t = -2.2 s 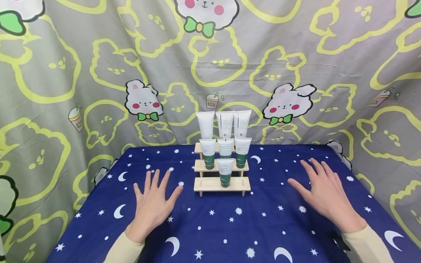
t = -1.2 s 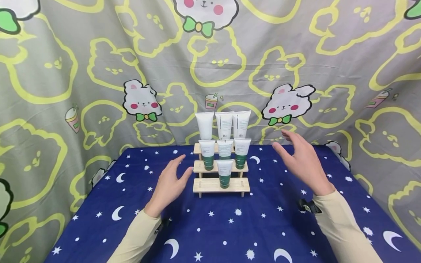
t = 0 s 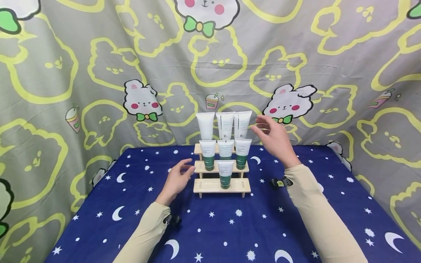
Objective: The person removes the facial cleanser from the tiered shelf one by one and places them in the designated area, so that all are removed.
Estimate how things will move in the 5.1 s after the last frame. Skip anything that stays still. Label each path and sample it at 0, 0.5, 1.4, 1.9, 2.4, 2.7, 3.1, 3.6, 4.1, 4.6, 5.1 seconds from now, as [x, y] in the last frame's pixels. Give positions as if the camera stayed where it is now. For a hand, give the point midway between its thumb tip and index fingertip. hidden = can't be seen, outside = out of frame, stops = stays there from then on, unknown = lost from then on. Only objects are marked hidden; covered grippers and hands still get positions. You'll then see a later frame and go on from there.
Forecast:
large white cleanser tube with green cap: [241, 128] [241, 128] [241, 128] [242, 128] [242, 128] [245, 126] [253, 126] [261, 133] [265, 145] [265, 154] [264, 161]
left hand: [193, 164] [195, 169] [197, 175] stops
right hand: [255, 122] [249, 122] [246, 124] [245, 125] [245, 126] [249, 122] [256, 121] [265, 127] [270, 137] [270, 145] [269, 151]

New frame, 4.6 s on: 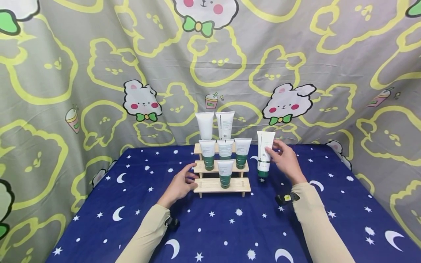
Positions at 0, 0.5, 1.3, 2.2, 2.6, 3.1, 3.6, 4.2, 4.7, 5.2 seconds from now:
large white cleanser tube with green cap: [264, 153] [263, 160] [263, 165] [262, 168] [262, 170] [261, 173] stops
right hand: [269, 145] [269, 151] [268, 156] [267, 159] [266, 161] [266, 164] [266, 165] [269, 159] [269, 145] [261, 137]

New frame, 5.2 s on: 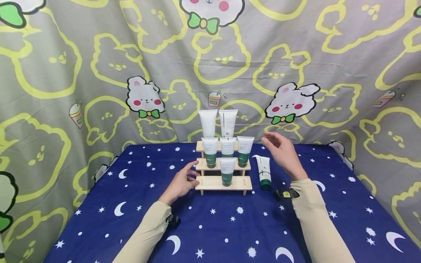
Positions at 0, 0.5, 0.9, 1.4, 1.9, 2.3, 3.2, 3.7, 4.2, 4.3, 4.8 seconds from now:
large white cleanser tube with green cap: [228, 126] [228, 126] [228, 126] [228, 126] [228, 126] [228, 126] [229, 126] [237, 123] [250, 123] [252, 125] [265, 131]
right hand: [264, 136] [251, 126] [241, 121] [236, 121] [233, 123] [231, 123] [232, 123] [240, 119] [253, 120] [256, 120] [269, 126]

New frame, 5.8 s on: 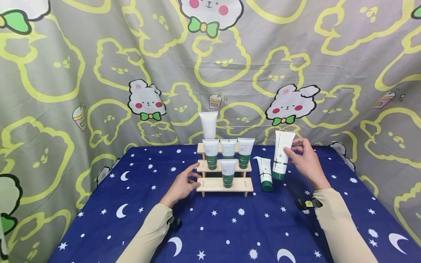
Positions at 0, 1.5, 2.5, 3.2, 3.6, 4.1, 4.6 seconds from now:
large white cleanser tube with green cap: [282, 155] [276, 170] [275, 175] [275, 178] [275, 178] [278, 172] [278, 172]
right hand: [291, 146] [285, 159] [283, 166] [281, 170] [282, 169] [282, 161] [278, 150]

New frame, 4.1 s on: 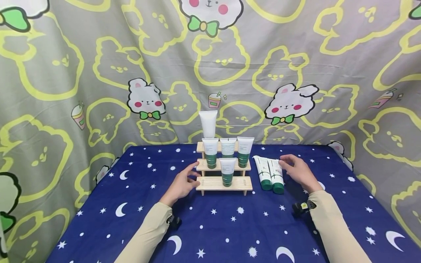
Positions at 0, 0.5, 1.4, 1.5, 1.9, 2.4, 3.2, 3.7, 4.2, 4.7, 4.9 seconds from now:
large plain white tube with green cap: [209, 127] [209, 127] [209, 127] [209, 127] [209, 127] [209, 127] [208, 127] [208, 127] [209, 125] [219, 120] [224, 120]
right hand: [281, 160] [277, 149] [246, 124] [242, 124] [228, 122] [215, 121] [209, 122] [209, 123] [210, 119] [220, 112] [227, 112]

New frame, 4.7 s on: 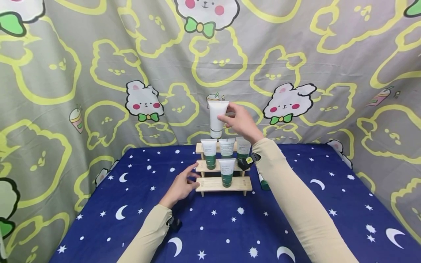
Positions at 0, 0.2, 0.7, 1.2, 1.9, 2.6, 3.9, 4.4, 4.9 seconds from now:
large plain white tube with green cap: [217, 121] [223, 120] [242, 119] [261, 124] [282, 149] [291, 161] [291, 174] [289, 177] [287, 178]
right hand: [218, 113] [225, 112] [245, 111] [265, 114] [293, 136] [300, 149] [300, 162] [297, 167] [294, 169]

